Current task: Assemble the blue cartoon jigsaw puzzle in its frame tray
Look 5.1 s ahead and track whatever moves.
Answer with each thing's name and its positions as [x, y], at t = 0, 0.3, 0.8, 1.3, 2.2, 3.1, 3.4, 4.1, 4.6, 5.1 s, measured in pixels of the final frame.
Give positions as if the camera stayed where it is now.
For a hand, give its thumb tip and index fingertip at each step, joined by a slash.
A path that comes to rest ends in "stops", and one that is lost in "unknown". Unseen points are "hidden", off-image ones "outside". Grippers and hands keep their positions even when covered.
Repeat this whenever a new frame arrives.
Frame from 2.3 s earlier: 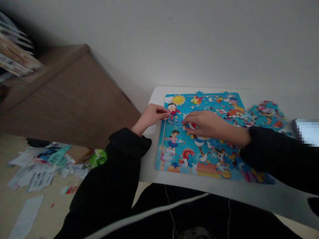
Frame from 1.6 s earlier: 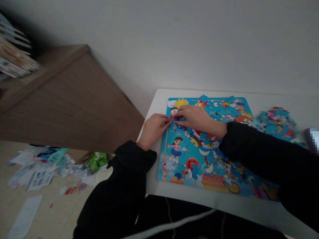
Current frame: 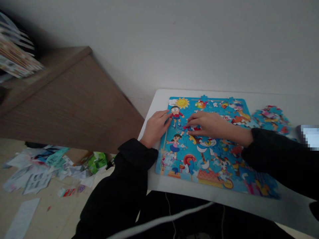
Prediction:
blue puzzle piece with red patch: [186, 128] [184, 128] [180, 113] stops
left hand: [171, 120]/[174, 117] [178, 128]/[178, 129] [176, 124]/[178, 122] [178, 125]/[180, 121] [173, 123]/[178, 122] [174, 135]/[171, 131] [171, 129]/[169, 126] [173, 128]/[171, 124] [177, 128]/[178, 125] [178, 127]/[178, 124]
right hand: [188, 132]/[186, 127] [189, 125]/[186, 126] [181, 112]/[179, 111] [181, 116]/[179, 114] [180, 116]/[180, 115] [182, 134]/[182, 126] [176, 131]/[177, 125] [182, 127]/[180, 122] stops

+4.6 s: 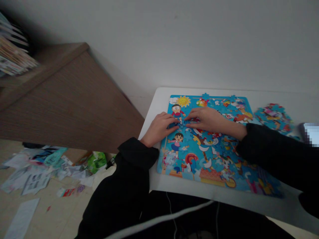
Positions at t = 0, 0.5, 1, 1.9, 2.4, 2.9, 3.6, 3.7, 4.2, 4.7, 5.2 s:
blue puzzle piece with cartoon legs: [181, 122] [181, 121] [181, 121] [180, 121] [174, 121] [174, 121] [178, 121] stops
left hand: [179, 127]/[179, 124] [179, 126]/[179, 122] [179, 126]/[180, 124] [167, 116]/[170, 116] [168, 119]/[170, 119] [170, 120]/[170, 121] [174, 123]/[172, 120] [176, 127]/[173, 120] [173, 123]/[172, 121] [174, 126]/[172, 119] [192, 161]/[194, 147]
right hand: [186, 125]/[185, 121] [183, 126]/[184, 121] [185, 123]/[186, 120] [180, 127]/[178, 120] [173, 125]/[172, 119] [177, 120]/[176, 121] [183, 120]/[181, 119] [182, 122]/[180, 120] [181, 121]/[180, 121] [181, 113]/[181, 114] [216, 146]/[207, 139]

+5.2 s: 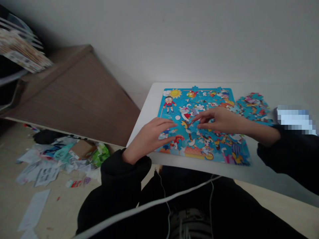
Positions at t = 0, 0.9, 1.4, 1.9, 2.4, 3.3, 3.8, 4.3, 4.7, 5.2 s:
left hand: [176, 138]/[178, 127] [169, 142]/[167, 136] [170, 137]/[168, 134] [168, 136]/[164, 154] [199, 142]/[197, 155] [190, 136]/[190, 129] [190, 136]/[193, 131] [187, 136]/[186, 132] stops
right hand: [197, 127]/[191, 123] [231, 132]/[223, 127] [241, 155]/[236, 152] [248, 150]/[269, 172] [250, 150]/[266, 170] [246, 150]/[264, 169] [245, 148]/[263, 167] [261, 163]/[282, 178] [253, 120]/[243, 113] [260, 141]/[245, 132]

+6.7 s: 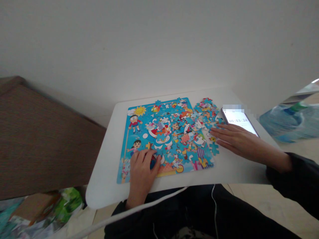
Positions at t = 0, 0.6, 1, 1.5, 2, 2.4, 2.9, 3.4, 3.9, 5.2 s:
blue puzzle edge piece: hidden hidden hidden hidden [185, 131] [188, 104] [191, 96] stops
left hand: [159, 156]/[157, 153] [158, 156]/[156, 153] [159, 156]/[156, 153] [163, 159]/[164, 150] stops
right hand: [218, 141]/[208, 134] [226, 138]/[217, 136] [222, 138]/[215, 135] [192, 137]/[184, 134] [188, 134]/[185, 131] [187, 106]/[187, 106] [194, 96]/[194, 96] [182, 114]/[182, 111] [183, 111]/[183, 111] [169, 106]/[172, 110]

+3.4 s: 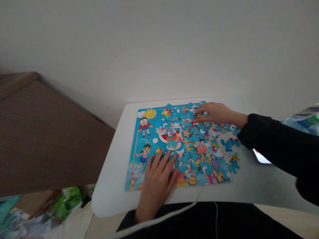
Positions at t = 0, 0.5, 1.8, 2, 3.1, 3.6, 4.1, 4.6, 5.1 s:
blue puzzle piece with orange stripe: hidden hidden hidden hidden hidden [205, 131] [200, 132] [138, 136] [140, 134]
right hand: [194, 120]/[193, 116] [195, 117]/[194, 116] [182, 111]/[183, 115] [193, 111]/[191, 112] [198, 154]/[189, 148] [209, 137]/[201, 133] [201, 134]/[196, 129] [142, 137]/[136, 138] [142, 135]/[139, 136]

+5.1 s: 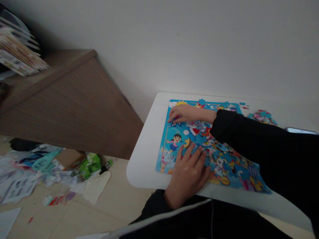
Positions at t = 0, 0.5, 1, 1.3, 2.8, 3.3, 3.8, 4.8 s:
left hand: [210, 168]/[208, 155] [208, 166]/[207, 154] [205, 165]/[206, 153] [209, 170]/[211, 151] [207, 165]/[206, 149] [205, 164]/[206, 149] [209, 169]/[210, 159] [226, 195]/[225, 178]
right hand: [173, 124]/[168, 124] [222, 122]/[218, 119] [251, 148]/[240, 147] [251, 149]/[236, 141] [266, 163]/[274, 172] unknown

